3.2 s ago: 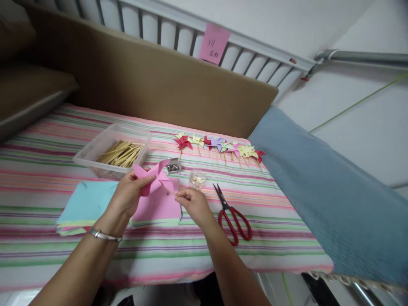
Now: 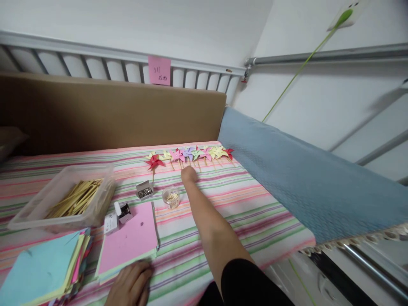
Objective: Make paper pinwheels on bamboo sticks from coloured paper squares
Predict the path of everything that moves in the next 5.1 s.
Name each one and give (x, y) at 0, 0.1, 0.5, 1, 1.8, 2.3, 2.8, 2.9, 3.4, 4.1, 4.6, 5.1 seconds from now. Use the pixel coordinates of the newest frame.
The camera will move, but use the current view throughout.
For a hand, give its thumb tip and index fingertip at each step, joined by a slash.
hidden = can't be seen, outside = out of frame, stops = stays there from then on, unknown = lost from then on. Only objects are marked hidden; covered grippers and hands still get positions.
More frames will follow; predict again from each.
light blue paper square: (40, 269) (40, 269) (40, 269) (40, 269) (43, 262) outside (130, 224) (129, 222) (132, 213) (110, 214) (92, 214) (76, 221)
red-handled scissors: (206, 230) (206, 230) (206, 230) (206, 230) (206, 230) (206, 230) (206, 230) (206, 230) (206, 230) (202, 227) (204, 233) (162, 280)
left hand: (148, 284)/(153, 273) (146, 283)/(154, 273) (146, 282)/(153, 277) (103, 285)/(113, 274) (61, 259)/(54, 254) outside (119, 214)/(120, 218) (116, 214)/(119, 216) (132, 215)/(136, 206) (115, 212)/(113, 205) (100, 209)/(103, 205) (86, 214)/(89, 209)

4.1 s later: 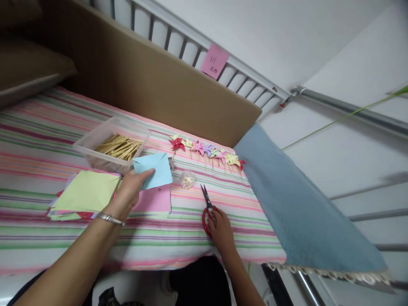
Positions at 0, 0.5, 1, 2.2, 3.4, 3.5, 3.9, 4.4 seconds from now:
light blue paper square: (154, 170) (148, 164) (139, 164) (137, 167) (138, 167) (138, 167) (137, 167) (133, 165)
red-handled scissors: (210, 211) (210, 216) (190, 230) (169, 208) (167, 207) (167, 207) (166, 208) (169, 211)
left hand: (156, 170)/(152, 164) (150, 163)/(148, 161) (141, 162)/(139, 159) (139, 167)/(138, 164) (141, 167)/(139, 165) (140, 167)/(139, 165) (139, 167)/(139, 164) (136, 164)/(134, 162)
right hand: (211, 218)/(210, 212) (212, 220)/(215, 209) (179, 242)/(181, 224) (156, 213)/(154, 208) (154, 213)/(152, 209) (154, 214)/(153, 209) (153, 214)/(152, 209) (164, 217)/(159, 211)

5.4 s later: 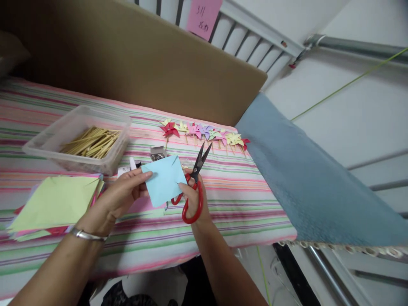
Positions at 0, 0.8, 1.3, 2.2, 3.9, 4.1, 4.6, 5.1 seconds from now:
light blue paper square: (165, 180) (116, 166) (118, 167) stops
red-handled scissors: (193, 184) (169, 207) (165, 210) (164, 210) (171, 202) (165, 212) stops
left hand: (156, 174)/(158, 174) (120, 165)/(118, 163) (122, 168)/(121, 163) (121, 167)/(121, 163) (124, 164)/(122, 159) (123, 166)/(119, 162) stops
right hand: (181, 183)/(187, 171) (155, 214)/(152, 207) (151, 218)/(150, 213) (147, 218)/(148, 215) (157, 208)/(154, 195) (147, 221)/(147, 212) (147, 219)/(149, 216) (145, 219)/(148, 216)

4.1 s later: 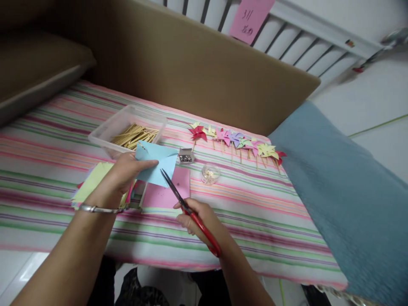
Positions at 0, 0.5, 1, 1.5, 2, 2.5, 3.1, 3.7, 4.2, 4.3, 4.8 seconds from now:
light blue paper square: (157, 163) (157, 164) (158, 164) (158, 164) (161, 169) (185, 201) (181, 174) (155, 163) (157, 165) stops
red-handled scissors: (192, 214) (192, 215) (191, 214) (190, 214) (215, 198) (211, 195) (213, 191) (197, 211) (195, 213) stops
left hand: (161, 163)/(157, 158) (162, 164)/(157, 159) (163, 164)/(158, 160) (163, 164)/(158, 159) (166, 169)/(163, 165) (189, 197)/(188, 197) (187, 175)/(182, 169) (160, 165)/(157, 157) (162, 167)/(160, 160) stops
right hand: (175, 219)/(175, 210) (176, 217)/(177, 215) (174, 217)/(176, 214) (173, 217)/(176, 217) (202, 200)/(201, 187) (198, 202)/(199, 186) (198, 190)/(202, 180) (182, 216)/(180, 209) (180, 219)/(179, 214) stops

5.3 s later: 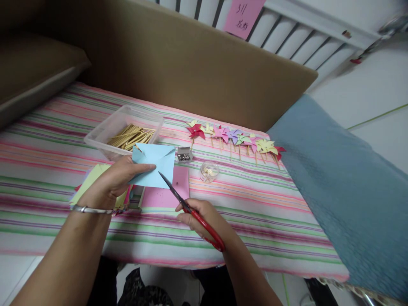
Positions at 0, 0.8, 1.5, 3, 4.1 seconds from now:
light blue paper square: (154, 165) (151, 160) (164, 154) (185, 167) (177, 170)
red-handled scissors: (191, 211) (229, 222) (254, 211) stops
left hand: (158, 167)/(158, 159) (154, 161)/(152, 153) (161, 155)/(165, 146) (173, 162)/(181, 162) (177, 169)/(173, 166)
right hand: (176, 217)/(177, 215) (218, 221)/(215, 211) (181, 180)/(178, 170) (192, 180)/(186, 178) (181, 185)/(175, 184)

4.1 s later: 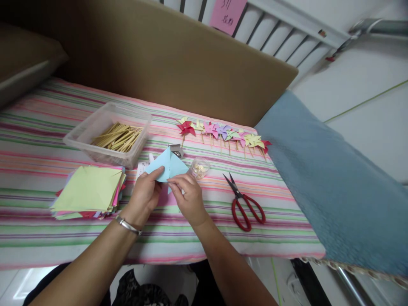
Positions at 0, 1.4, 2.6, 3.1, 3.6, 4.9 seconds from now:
light blue paper square: (167, 167) (173, 173) (181, 179) (166, 169) (162, 167) (175, 177)
left hand: (167, 167)/(162, 164) (177, 174)/(170, 166) (184, 179)/(181, 177) (168, 168)/(161, 170) (163, 167)/(159, 167) (175, 182)/(174, 181)
right hand: (171, 183)/(165, 183) (184, 174)/(189, 163) (184, 177)/(188, 167) (183, 177)/(182, 163) (173, 185)/(169, 184) (179, 182)/(181, 170)

